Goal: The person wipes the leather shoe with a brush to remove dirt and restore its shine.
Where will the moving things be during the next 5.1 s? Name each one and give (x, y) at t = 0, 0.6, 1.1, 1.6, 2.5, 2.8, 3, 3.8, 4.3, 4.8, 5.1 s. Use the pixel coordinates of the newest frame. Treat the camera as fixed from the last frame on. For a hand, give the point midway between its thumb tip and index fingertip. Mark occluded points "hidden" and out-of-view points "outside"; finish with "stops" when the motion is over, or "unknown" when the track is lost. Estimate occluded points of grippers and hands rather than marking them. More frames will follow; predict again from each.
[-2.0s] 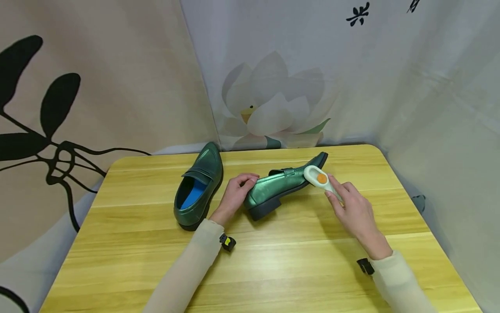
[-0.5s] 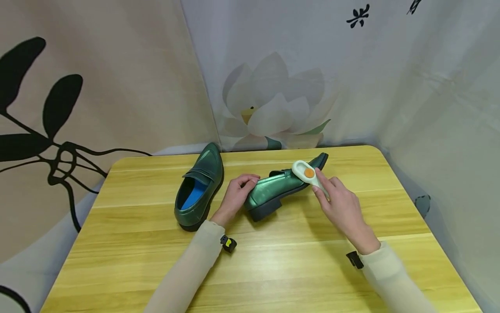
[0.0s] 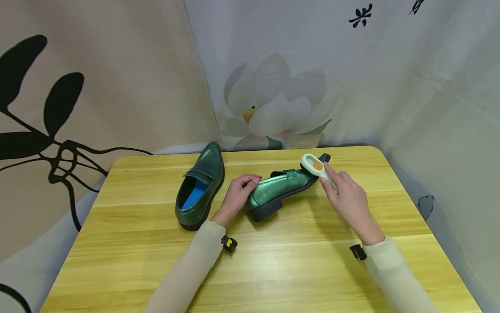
white and orange shoe brush: (318, 169) (337, 151) (329, 168) (297, 189) (299, 198) (322, 187) (332, 177) (335, 160) (309, 177) (278, 194) (279, 199)
right hand: (318, 172) (336, 153) (328, 171) (299, 194) (302, 201) (324, 191) (333, 181) (335, 163) (309, 181) (279, 198) (282, 201)

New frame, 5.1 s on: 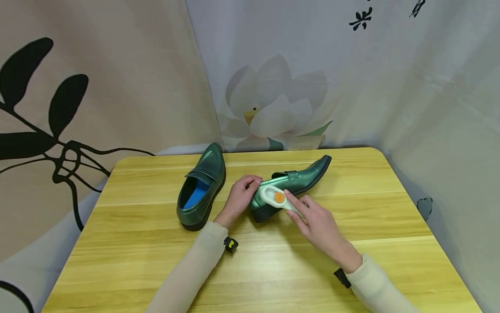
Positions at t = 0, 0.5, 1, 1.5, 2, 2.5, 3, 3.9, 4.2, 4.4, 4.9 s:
white and orange shoe brush: (280, 199) (325, 175) (332, 174) (312, 183) (296, 184) (286, 170) (299, 189) (294, 177) (304, 191) (302, 184) (295, 173)
right hand: (282, 201) (324, 181) (332, 178) (313, 187) (297, 189) (286, 173) (299, 193) (294, 181) (305, 195) (303, 189) (295, 181)

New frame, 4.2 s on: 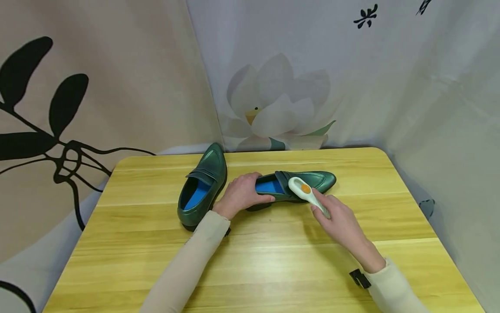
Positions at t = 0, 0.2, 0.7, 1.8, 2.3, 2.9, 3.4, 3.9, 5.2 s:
white and orange shoe brush: (306, 192) (305, 185) (297, 174) (296, 178) (314, 188) (311, 186) (335, 180) (314, 186) (325, 183)
right hand: (307, 196) (305, 190) (297, 182) (296, 186) (314, 197) (313, 195) (334, 189) (315, 194) (325, 192)

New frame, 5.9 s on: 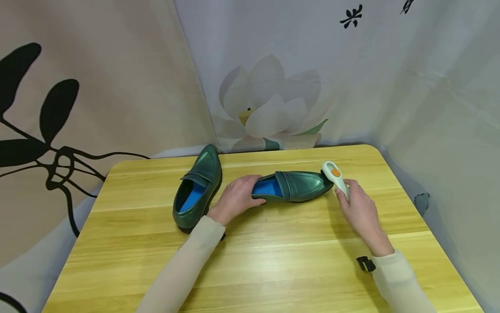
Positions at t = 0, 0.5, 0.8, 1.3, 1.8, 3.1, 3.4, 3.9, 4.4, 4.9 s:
white and orange shoe brush: (336, 177) (334, 174) (334, 173) (316, 173) (311, 172) (342, 178) (336, 176) (306, 172) (341, 177) (303, 173)
right hand: (336, 185) (335, 183) (334, 182) (316, 181) (311, 180) (341, 188) (335, 185) (307, 180) (340, 185) (303, 182)

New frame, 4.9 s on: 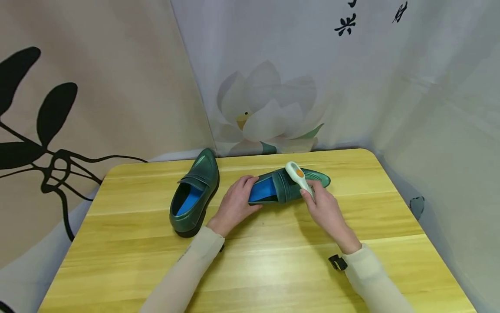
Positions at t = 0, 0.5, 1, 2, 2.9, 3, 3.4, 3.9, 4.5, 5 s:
white and orange shoe brush: (299, 177) (299, 176) (332, 179) (333, 179) (341, 183) (340, 182) (316, 178) (301, 179) (296, 188) (291, 179)
right hand: (299, 186) (301, 184) (330, 188) (331, 187) (339, 191) (338, 191) (315, 187) (300, 188) (296, 196) (293, 187)

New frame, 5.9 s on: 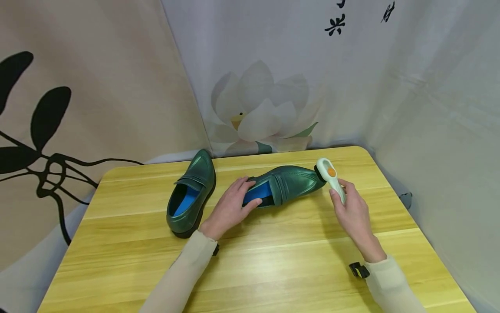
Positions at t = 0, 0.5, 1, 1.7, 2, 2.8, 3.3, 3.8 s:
white and orange shoe brush: (330, 176) (330, 180) (338, 177) (338, 178) (317, 174) (330, 177) (335, 178) (323, 172)
right hand: (330, 185) (329, 189) (337, 187) (336, 186) (316, 184) (328, 185) (333, 185) (322, 180)

